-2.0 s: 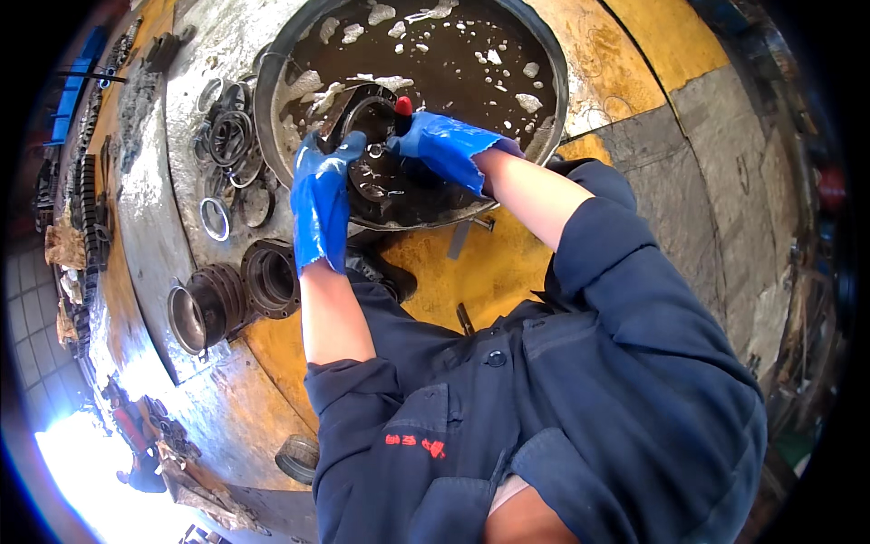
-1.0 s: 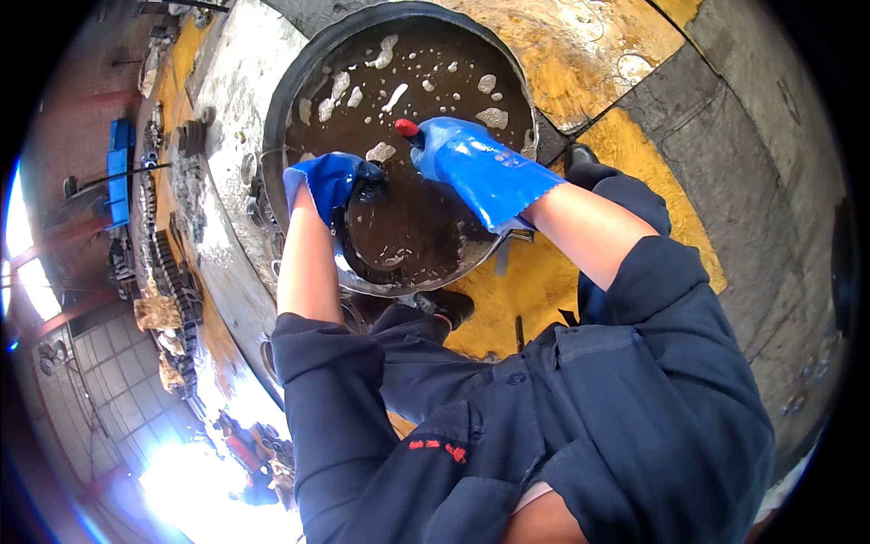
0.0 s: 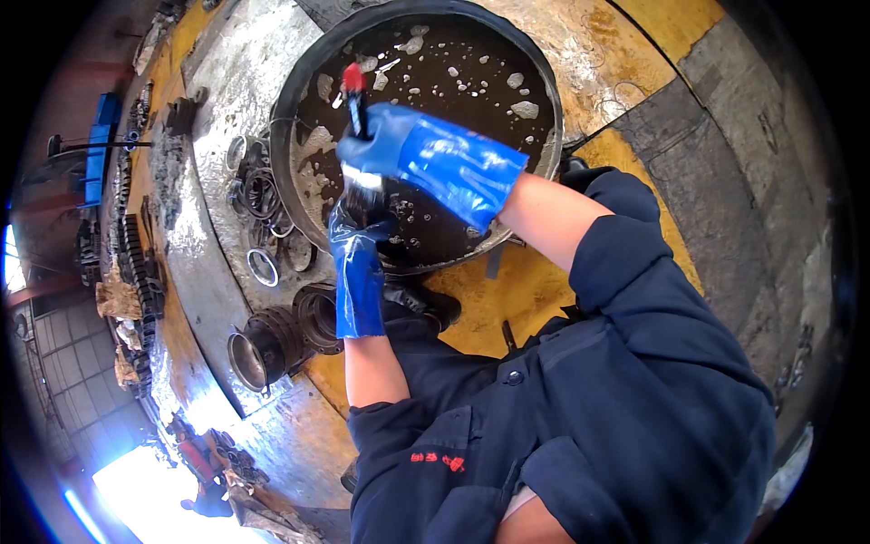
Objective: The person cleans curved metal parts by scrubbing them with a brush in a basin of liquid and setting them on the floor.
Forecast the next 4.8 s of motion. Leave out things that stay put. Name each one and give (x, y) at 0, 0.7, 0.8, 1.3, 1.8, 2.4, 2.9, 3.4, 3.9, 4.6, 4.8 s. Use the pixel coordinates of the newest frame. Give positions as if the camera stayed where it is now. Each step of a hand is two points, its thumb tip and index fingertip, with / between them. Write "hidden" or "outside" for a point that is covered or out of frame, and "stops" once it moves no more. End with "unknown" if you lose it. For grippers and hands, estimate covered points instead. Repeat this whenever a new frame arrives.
brush with red-tipped black handle: (360, 143) (429, 117) (421, 97) (391, 101) (431, 123) (381, 132) (410, 139) (398, 183) (416, 180) (441, 110) (456, 89)
rusty-rimmed metal ring: (372, 218) (393, 187) (390, 187) (381, 194) (382, 187) (374, 195) (375, 192) (380, 193) (377, 195) (382, 198) (392, 190)
left hand: (378, 208)/(370, 190) (396, 201)/(375, 180) (393, 198)/(375, 181) (391, 200)/(375, 180) (379, 195)/(362, 181) (358, 211)/(345, 183) (361, 208)/(340, 184) (365, 206)/(349, 183) (368, 193)/(347, 187) (367, 160)/(357, 152) (390, 172)/(384, 159)
right hand: (345, 145)/(363, 153) (414, 118)/(427, 123) (401, 104)/(416, 113) (371, 102)/(393, 111) (416, 125)/(426, 134) (366, 139)/(365, 142) (393, 132)/(397, 137) (400, 178)/(381, 169) (409, 200)/(411, 192) (426, 116)/(437, 123) (438, 81)/(445, 91)

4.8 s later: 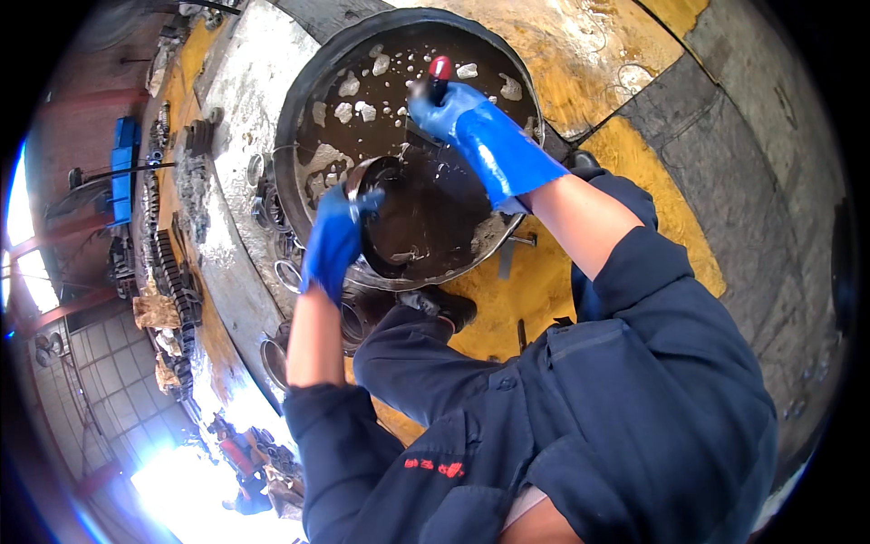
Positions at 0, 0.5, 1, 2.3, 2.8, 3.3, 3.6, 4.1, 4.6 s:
brush with red-tipped black handle: (431, 106) (351, 179) (423, 125) (402, 209) (398, 185) (376, 187) (375, 188) (387, 185) (388, 181)
rusty-rimmed metal ring: (383, 212) (369, 229) (382, 211) (382, 222) (381, 214) (386, 236) (392, 244) (394, 236) (379, 227)
left hand: (378, 196)/(375, 182) (388, 233)/(372, 206) (386, 232)/(369, 208) (368, 220)/(367, 207) (388, 224)/(388, 216) (372, 233)/(372, 227) (378, 241)/(383, 234) (412, 236)/(401, 240) (417, 268)/(401, 234)
right hand: (410, 103)/(422, 109) (338, 178)/(360, 178) (409, 121)/(419, 121) (391, 219)/(408, 223) (391, 195)/(403, 188) (374, 197)/(373, 197) (375, 203)/(371, 202) (393, 206)/(390, 199) (387, 200)/(394, 200)

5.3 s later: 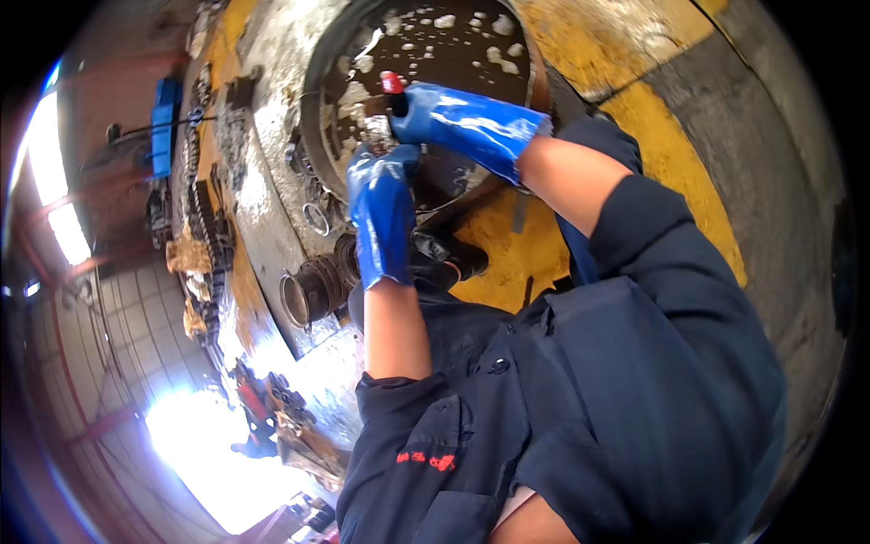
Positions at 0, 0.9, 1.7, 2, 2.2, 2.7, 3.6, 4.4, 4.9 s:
brush with red-tipped black handle: (400, 109) (442, 79) (421, 104) (407, 109) (393, 113) (383, 113) stops
rusty-rimmed metal ring: (386, 147) (399, 133) (387, 138) (391, 146) (381, 145) (382, 158) (385, 156) (380, 154) (378, 155)
left hand: (393, 158)/(415, 149) (425, 139)/(392, 125) (422, 154)/(404, 140) (411, 159)/(416, 152) (416, 171)/(408, 152) (407, 188)/(409, 170) (410, 160)/(405, 169) (415, 197)/(403, 162) (413, 195)/(400, 163)
right hand: (389, 124)/(396, 124) (410, 100)/(426, 102) (394, 121)/(411, 124) (389, 125)/(405, 125) (375, 129)/(389, 126) (386, 131)/(389, 126) stops

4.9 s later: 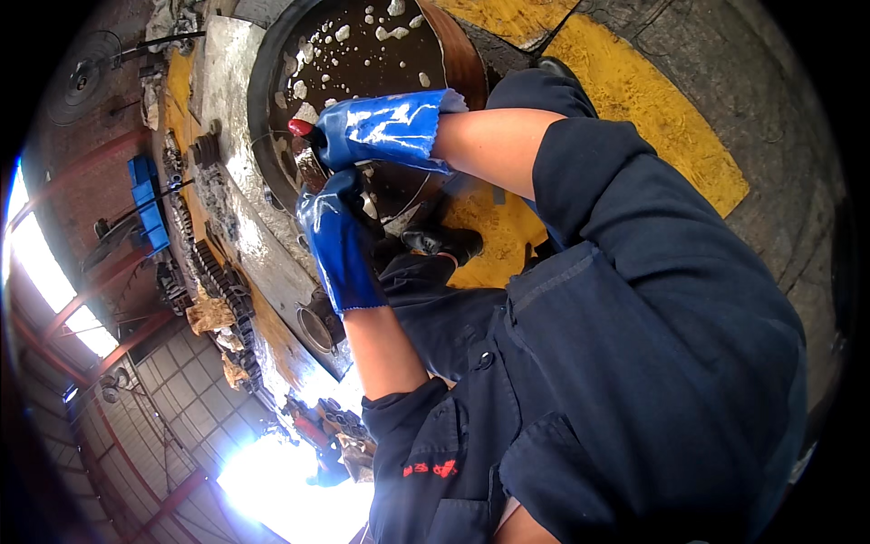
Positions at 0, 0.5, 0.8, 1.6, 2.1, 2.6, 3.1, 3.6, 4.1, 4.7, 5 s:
brush with red-tipped black handle: (318, 139) (318, 139) (318, 139) (318, 139) (317, 139) (313, 145) (327, 175) (386, 177) (406, 176) (418, 157) (420, 150)
rusty-rimmed metal ring: (329, 181) (330, 181) (330, 181) (330, 181) (330, 181) (326, 187) (307, 218) (287, 283) (338, 282) (356, 279) (355, 279)
left hand: (374, 207)/(353, 180) (378, 214)/(358, 179) (369, 191)/(346, 169) (378, 213)/(356, 180) (350, 174)/(352, 180) (366, 214)/(350, 189) (290, 236)/(308, 226) (296, 290)/(293, 286) (353, 284)/(341, 280) (394, 270)/(380, 273) (392, 267)/(377, 269)
right hand: (328, 155)/(334, 148) (333, 155)/(333, 147) (334, 157)/(333, 148) (332, 157)/(333, 147) (330, 156)/(334, 149) (327, 162)/(332, 154) (323, 184)/(320, 175) (388, 180)/(373, 176) (406, 180)/(390, 174) (418, 164)/(405, 158) (419, 160)/(408, 152)

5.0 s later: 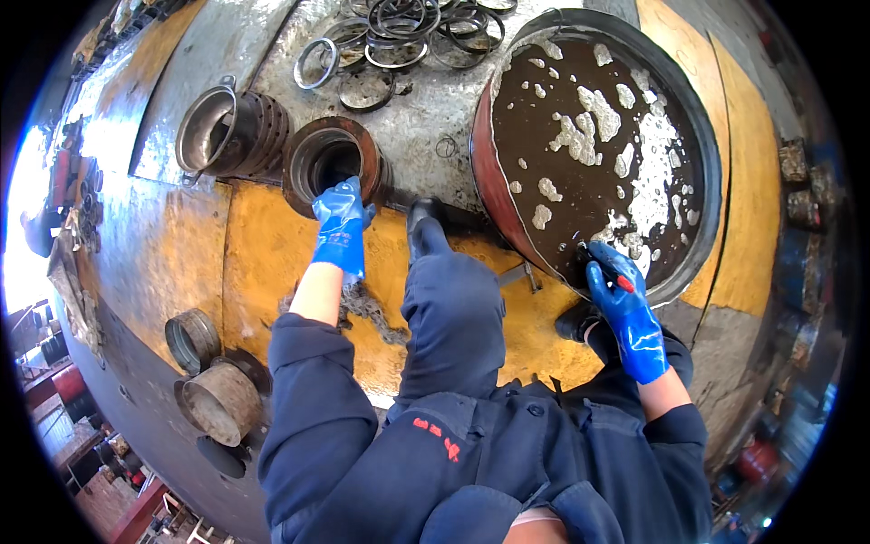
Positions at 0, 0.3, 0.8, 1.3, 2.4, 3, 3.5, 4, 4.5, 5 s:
brush with red-tipped black handle: (605, 269) (607, 268) (605, 253) (615, 230) (647, 208) (635, 213) (632, 213) (626, 208) (626, 202) (633, 192)
dark flanged metal ring: hidden hidden hidden hidden hidden hidden hidden hidden (593, 124) (565, 134)
left hand: (372, 209)/(353, 186) (373, 207)/(355, 188) (382, 175)/(371, 167) (559, 105)/(547, 99) (520, 124)/(524, 109) (534, 112)/(533, 107) (533, 113)/(528, 106) (538, 102)/(530, 96) (595, 118)/(582, 105) (582, 80)/(569, 87)
right hand: (593, 268)/(594, 250) (593, 266)/(594, 248) (589, 253)/(591, 237) (613, 233)/(609, 234) (646, 214)/(641, 209) (634, 219)/(632, 218) (630, 224)/(628, 221) (628, 227)/(623, 216) (620, 237)/(618, 215) (628, 217)/(624, 208)

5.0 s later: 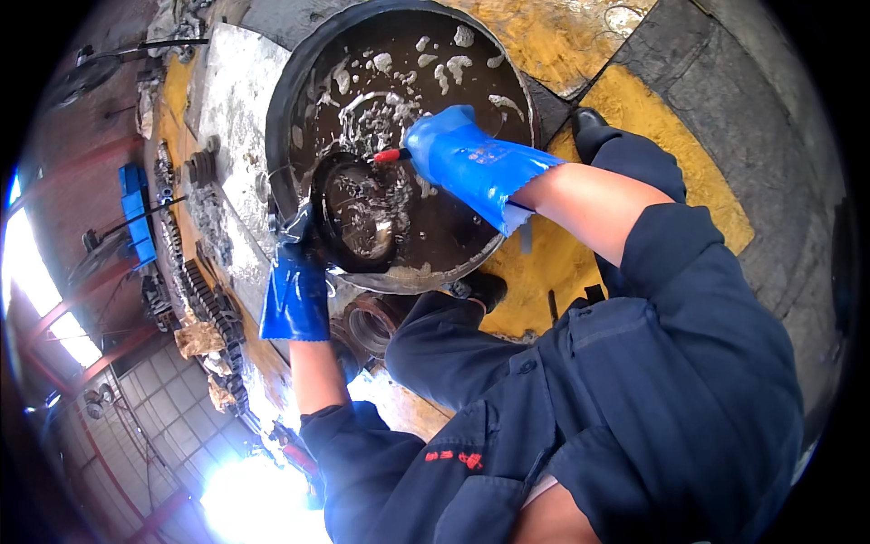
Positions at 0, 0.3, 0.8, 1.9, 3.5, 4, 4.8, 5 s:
brush with red-tipped black handle: (411, 152) (413, 148) (381, 193) (402, 146) (353, 177) (344, 218) (355, 240) (383, 175)
dark flanged metal ring: (355, 212) (385, 220) (391, 216) (374, 236) stops
left hand: (304, 210)/(317, 204) (347, 223)/(350, 212) (351, 229)/(361, 216) (339, 234)/(348, 224) (341, 257)/(328, 237) (339, 265)/(317, 241) (321, 249)/(316, 226) (319, 246)/(319, 221)
right hand: (435, 164)/(431, 158) (426, 166)/(427, 158) (365, 211)/(356, 210) (388, 153)/(408, 159) (346, 186)/(343, 175) (329, 227)/(333, 222) (343, 237)/(338, 226) (372, 185)/(375, 176)

